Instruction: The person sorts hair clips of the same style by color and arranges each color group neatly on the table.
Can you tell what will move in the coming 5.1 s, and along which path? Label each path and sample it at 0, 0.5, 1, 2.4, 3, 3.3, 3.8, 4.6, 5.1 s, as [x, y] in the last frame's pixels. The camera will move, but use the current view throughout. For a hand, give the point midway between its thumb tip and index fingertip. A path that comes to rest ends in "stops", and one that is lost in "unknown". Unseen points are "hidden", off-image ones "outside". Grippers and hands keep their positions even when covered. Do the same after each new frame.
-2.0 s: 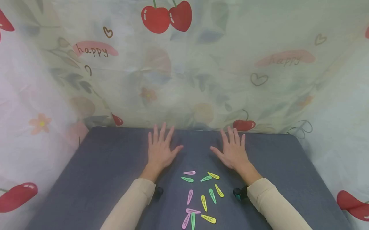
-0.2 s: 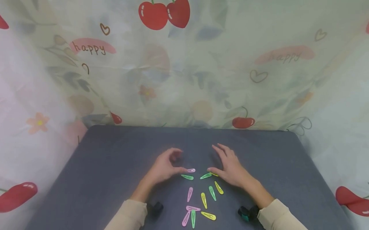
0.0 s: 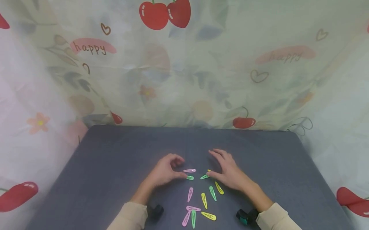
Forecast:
green snap hair clip: [206, 176] [206, 176] [206, 176] [211, 165] [217, 159] [220, 154] [233, 146] [241, 141] [241, 142]
left hand: [185, 167] [185, 174] stops
right hand: [207, 161] [205, 172] [206, 174] [212, 164] [218, 154] [222, 149] [234, 145] [241, 140] [240, 140]

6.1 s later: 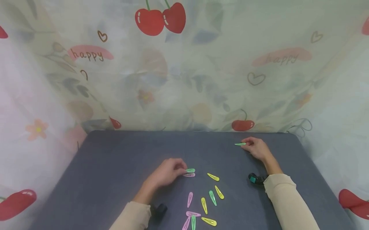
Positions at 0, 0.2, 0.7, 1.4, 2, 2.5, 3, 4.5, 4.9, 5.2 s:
green snap hair clip: [190, 171] [195, 164] [205, 151] [219, 145] [224, 143] stops
left hand: [187, 168] [191, 162] [201, 148] [215, 141] [219, 139] [222, 140] [220, 136] [220, 155] [217, 170] [214, 178]

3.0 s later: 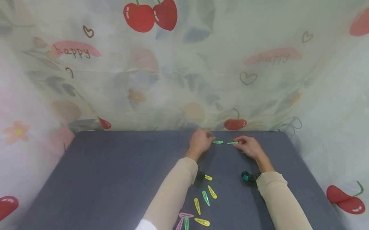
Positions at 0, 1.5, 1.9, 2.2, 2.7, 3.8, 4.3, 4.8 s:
green snap hair clip: [206, 198] [206, 198] [206, 198] [206, 198] [206, 198] [208, 200] [206, 184] [205, 177]
left hand: [213, 135] [212, 154] [210, 170] [207, 178] [205, 190] [204, 193] [205, 181] [207, 173]

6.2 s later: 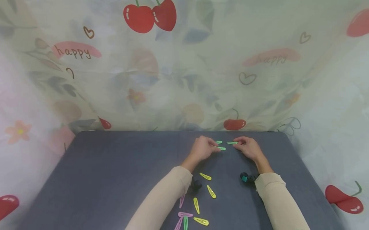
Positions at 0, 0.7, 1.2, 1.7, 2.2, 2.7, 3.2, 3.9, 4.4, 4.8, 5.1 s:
green snap hair clip: [221, 148] [228, 153] [233, 152] stops
left hand: [218, 147] [226, 150] [229, 151] [231, 151] [225, 140] [226, 137] unknown

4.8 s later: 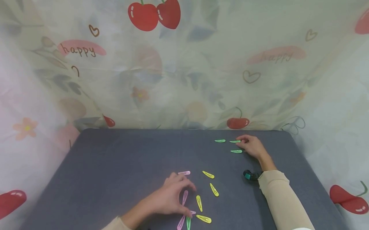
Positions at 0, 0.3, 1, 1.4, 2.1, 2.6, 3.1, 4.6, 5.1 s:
green snap hair clip: [189, 222] [189, 222] [189, 222] [194, 206] [190, 176] [202, 163] [207, 152] [222, 150] [222, 150]
left hand: [194, 201] [191, 208] [189, 214] [192, 197] [191, 172] [201, 158] [204, 148] [219, 148] [219, 149]

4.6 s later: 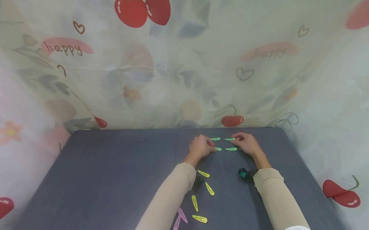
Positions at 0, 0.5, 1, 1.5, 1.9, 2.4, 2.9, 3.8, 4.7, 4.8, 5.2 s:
yellow snap hair clip: [204, 174] [204, 174] [204, 174] [204, 174] [204, 174] [204, 174] [204, 174] [204, 174] [204, 174] [204, 174] [199, 162]
left hand: [214, 147] [214, 148] [213, 145] [206, 130] [198, 127] [193, 142] [198, 159] [201, 169] [200, 171] [199, 171] [195, 160]
right hand: [230, 138] [230, 138] [230, 138] [235, 134] [233, 136] [220, 150] [210, 171] [209, 188] stops

